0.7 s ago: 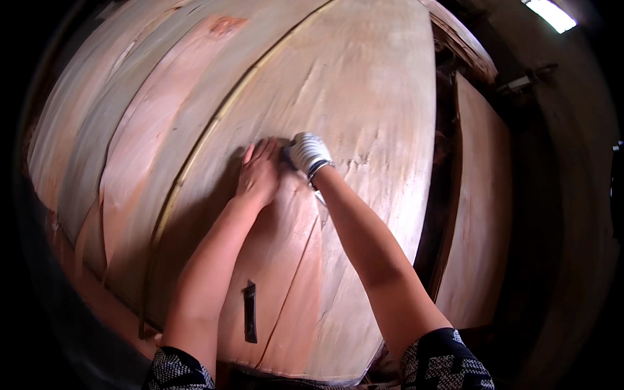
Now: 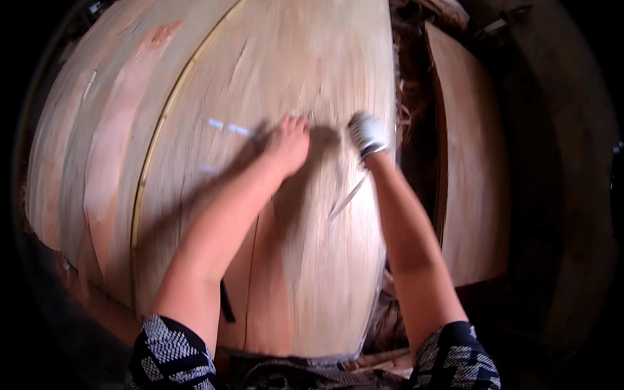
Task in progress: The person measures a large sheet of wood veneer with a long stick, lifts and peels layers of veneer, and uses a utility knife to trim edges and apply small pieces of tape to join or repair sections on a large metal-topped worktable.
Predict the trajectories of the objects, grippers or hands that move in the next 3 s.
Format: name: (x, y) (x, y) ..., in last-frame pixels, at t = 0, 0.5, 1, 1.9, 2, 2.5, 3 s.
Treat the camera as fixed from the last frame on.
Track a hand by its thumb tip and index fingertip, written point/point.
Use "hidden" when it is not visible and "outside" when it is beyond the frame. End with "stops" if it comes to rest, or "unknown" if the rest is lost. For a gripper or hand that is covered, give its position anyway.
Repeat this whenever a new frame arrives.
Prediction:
white paper tape strip: (347, 199) (338, 312) (342, 332) hidden hidden hidden hidden
tapered pink veneer piece: (270, 283) (270, 283) (270, 283) (266, 295) (267, 296) (267, 274) (268, 283)
left hand: (307, 143)/(306, 130) (264, 301)/(268, 280) (282, 303)/(294, 288) (253, 334)/(253, 326) (253, 336)/(254, 328) (246, 335)/(254, 319) (264, 377)/(270, 371)
right hand: (353, 126)/(354, 125) (346, 313)/(346, 312) (329, 288)/(332, 285) (317, 317)/(315, 315) stops

